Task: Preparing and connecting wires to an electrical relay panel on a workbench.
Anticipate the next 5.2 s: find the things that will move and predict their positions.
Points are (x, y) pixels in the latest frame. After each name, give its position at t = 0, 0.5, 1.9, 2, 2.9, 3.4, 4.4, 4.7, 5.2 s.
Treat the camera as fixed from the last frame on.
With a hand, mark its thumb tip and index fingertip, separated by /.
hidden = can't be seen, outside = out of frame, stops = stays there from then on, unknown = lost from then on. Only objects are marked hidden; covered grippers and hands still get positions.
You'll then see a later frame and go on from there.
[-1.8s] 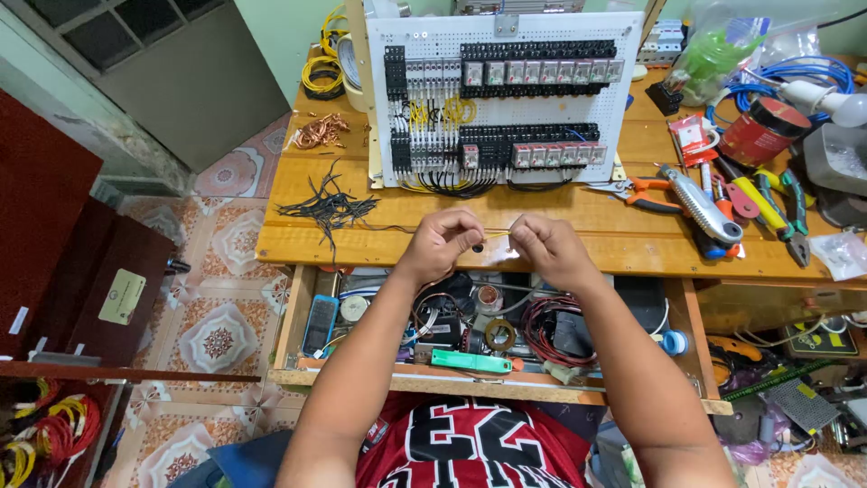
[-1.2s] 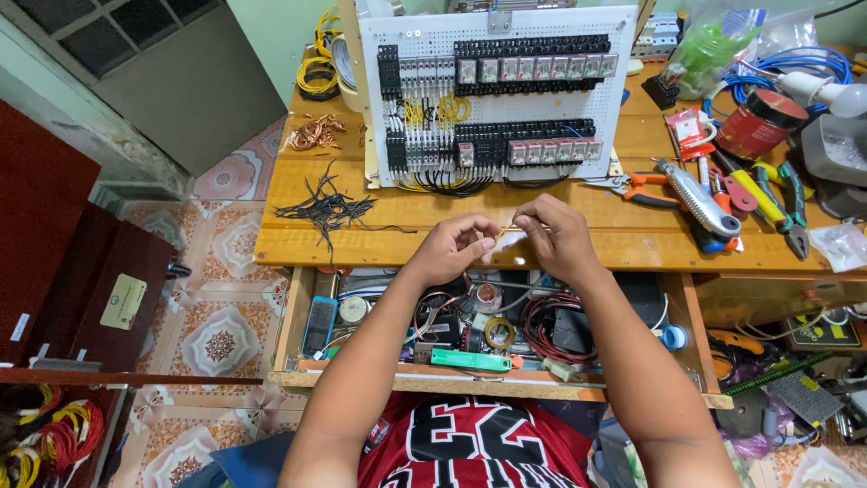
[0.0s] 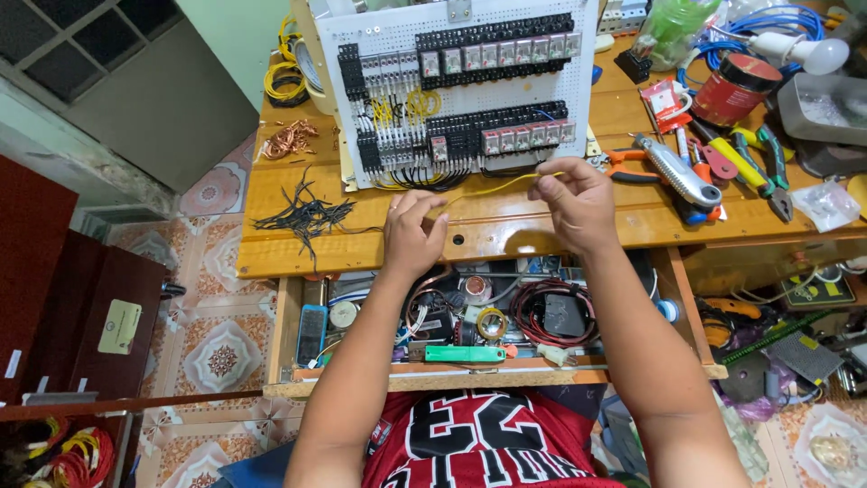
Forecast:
thin yellow wire: (494, 188) (485, 222) (481, 220) (481, 218) (474, 195) (462, 192) (452, 186) (465, 193) (462, 192)
silver utility knife: (677, 172) (677, 172) (677, 172) (677, 172) (677, 172) (650, 158) (452, 221) (459, 215) (465, 232)
left hand: (444, 218)/(445, 203) (481, 225)/(485, 211) (471, 226)/(469, 225) (476, 229)/(474, 229) (469, 204)/(476, 201) (460, 205)/(463, 203) (451, 195)/(450, 190) (464, 200)/(461, 193) (457, 200)/(458, 194)
right hand: (541, 179)/(542, 169) (486, 224)/(486, 212) (498, 210)/(497, 205) (497, 209)/(497, 204) (611, 129)/(617, 134) (641, 164)/(663, 139) (484, 211)/(469, 182) (494, 211)/(476, 183) (490, 217)/(471, 186)

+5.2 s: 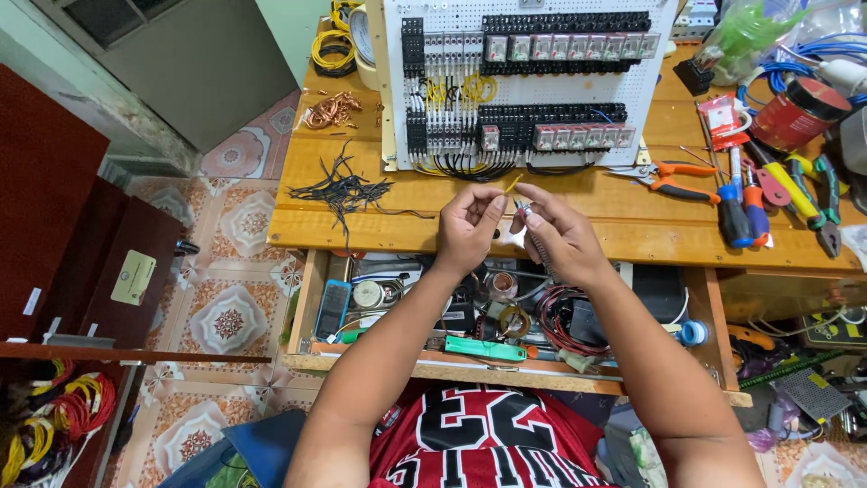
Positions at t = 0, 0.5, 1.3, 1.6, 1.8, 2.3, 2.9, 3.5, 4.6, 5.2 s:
thin yellow wire: (508, 188) (512, 195) (509, 195) (508, 198) (508, 201) (504, 214) (505, 205) (514, 204) (511, 219) (478, 209)
silver utility knife: (534, 233) (533, 224) (529, 221) (539, 224) (541, 226) (537, 237) (533, 235) (526, 228) (534, 236) (568, 211)
left hand: (501, 197)/(503, 191) (507, 201)/(509, 194) (502, 197)/(504, 192) (500, 199)/(503, 198) (499, 198)/(505, 203) (497, 202)/(504, 218) (508, 204)/(506, 197) (505, 201)/(508, 203) (501, 211)/(511, 221) (482, 193)/(494, 206)
right hand: (535, 218)/(520, 184) (533, 219)/(521, 189) (525, 221)/(517, 193) (515, 225)/(511, 198) (516, 227)/(509, 200) (516, 239)/(508, 213) (526, 228)/(517, 204) (523, 230)/(523, 205) (524, 248)/(519, 216) (554, 221)/(553, 198)

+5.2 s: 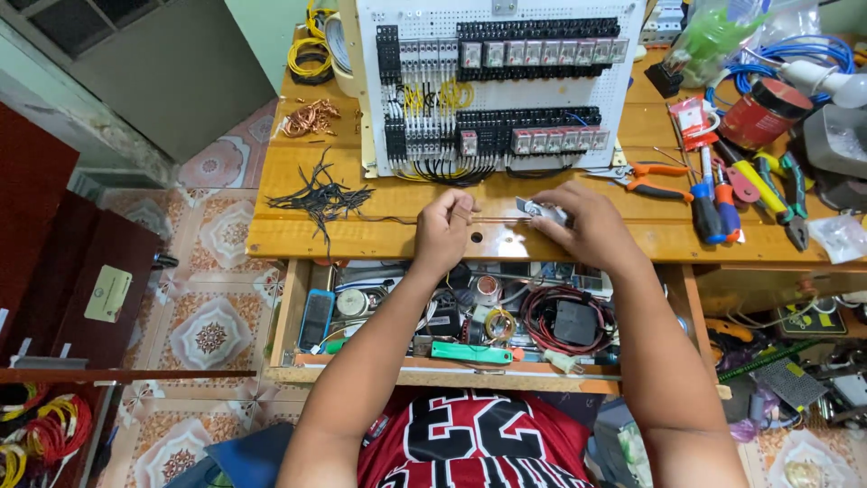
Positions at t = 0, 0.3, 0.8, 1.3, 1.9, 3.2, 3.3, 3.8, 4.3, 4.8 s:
thin yellow wire: (461, 213) (479, 224) (483, 234) (480, 240) (451, 265) (457, 206) (474, 207) (502, 223) (459, 194) (470, 185)
silver utility knife: (549, 213) (562, 212) (575, 220) (575, 220) (575, 220) (575, 220) (575, 220) (575, 220) (555, 212) (545, 213)
left hand: (464, 197)/(477, 209) (486, 209)/(487, 222) (490, 218)/(489, 220) (483, 208)/(480, 207) (473, 198)/(468, 198) (472, 208)/(477, 201) (486, 210)/(484, 199) (498, 227)/(500, 226) (465, 197)/(467, 194) (460, 191)/(465, 185)
right hand: (536, 222)/(534, 200) (533, 214)/(534, 190) (478, 249)/(495, 257) (479, 245)/(494, 265) (487, 295)/(509, 306) (443, 196)/(441, 173) (477, 227)/(470, 192) (516, 226)/(509, 226) (542, 223)/(546, 185) (539, 217)/(535, 197)

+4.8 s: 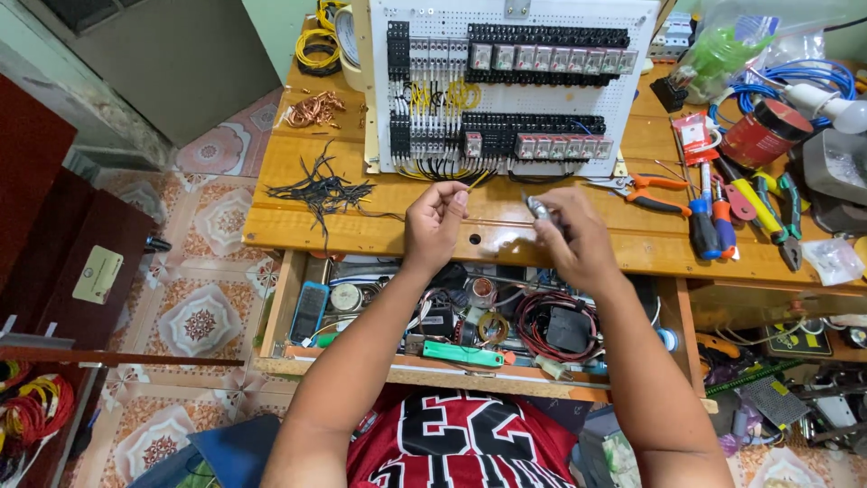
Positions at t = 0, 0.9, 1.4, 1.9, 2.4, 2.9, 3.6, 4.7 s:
thin yellow wire: (473, 186) (510, 209) (508, 211) (511, 217) (513, 221) stops
silver utility knife: (546, 218) (511, 239) (513, 256) (515, 240) (517, 244) (518, 244) (519, 243) (523, 249)
left hand: (462, 191)/(468, 186) (496, 211)/(496, 205) (498, 214)/(497, 214) (498, 218)/(502, 216) (497, 219)/(500, 223) stops
right hand: (540, 222)/(537, 202) (511, 228)/(502, 204) (510, 231)/(499, 218) (511, 239)/(508, 217) (519, 245)/(512, 222) (516, 246)/(509, 228) (520, 245)/(512, 226) (511, 248)/(511, 226)

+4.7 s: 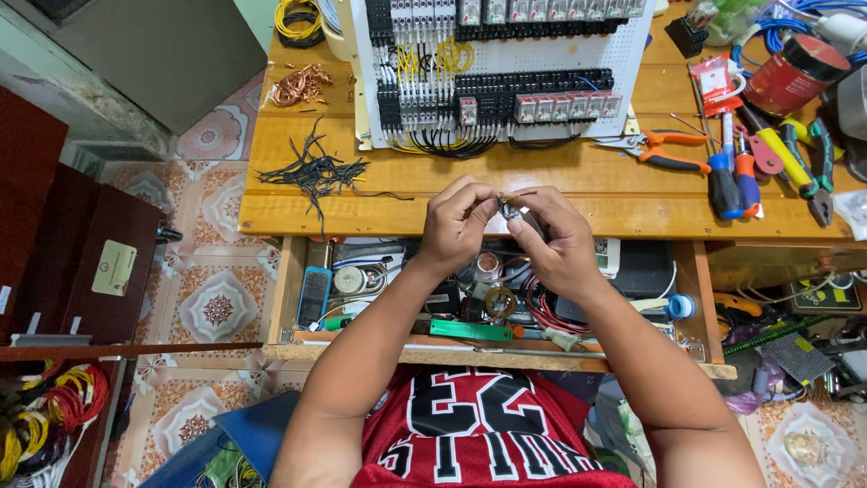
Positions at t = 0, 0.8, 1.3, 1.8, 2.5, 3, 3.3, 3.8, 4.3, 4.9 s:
thin yellow wire: (505, 198) (500, 205) (514, 203) (454, 183) (482, 199) (482, 210) (489, 209) (492, 211) (498, 216) (453, 195)
silver utility knife: (523, 221) (519, 228) (538, 210) (547, 192) (577, 198) stops
left hand: (496, 194)/(502, 200) (487, 197)/(496, 220) (504, 199)/(505, 225) (467, 174)/(470, 174) (484, 197)/(472, 203) (485, 192)/(481, 205) (487, 194)/(483, 205) (487, 190)/(484, 201) (489, 192)/(482, 201) (467, 192)/(460, 193)
right hand: (510, 221)/(509, 198) (511, 233)/(502, 204) (519, 212)/(515, 197) (527, 205)/(538, 172) (488, 209)/(497, 208) (488, 217)/(493, 225) (495, 218)/(501, 230) (505, 226)/(509, 239) (515, 236)/(517, 250) (443, 206)/(425, 200)

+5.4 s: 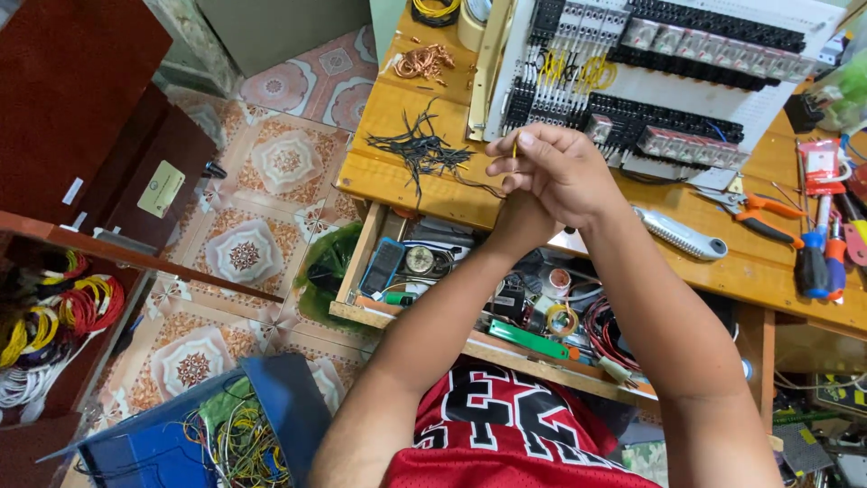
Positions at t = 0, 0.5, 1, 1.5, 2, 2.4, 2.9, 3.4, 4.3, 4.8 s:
thin yellow wire: (516, 163) (568, 202) (575, 205) (568, 203) (572, 208) (580, 188) (591, 159) (629, 213) (587, 175) (590, 189)
silver utility knife: (676, 233) (676, 233) (676, 233) (676, 233) (676, 233) (676, 233) (676, 233) (676, 233) (664, 227) (638, 228)
strip of yellow wire insulation: (515, 148) (571, 150) (583, 158) (597, 132) hidden hidden hidden (424, 173) stops
left hand: (554, 188)/(552, 187) (575, 189)/(564, 175) (569, 172)/(572, 171) (574, 188)/(572, 182) (575, 181)/(567, 184) (576, 169)/(572, 168) (566, 173)/(571, 167) (615, 212)/(626, 209) (582, 180)/(590, 173) (583, 192)/(592, 181)
right hand: (520, 138)/(505, 146) (577, 144)/(571, 139) (592, 153)/(590, 148) (599, 129)/(595, 126) (424, 153)/(426, 149) (405, 168)/(408, 159) (688, 181)/(686, 173) (651, 212)/(645, 201) (660, 241)/(667, 217) (620, 237)/(625, 202)

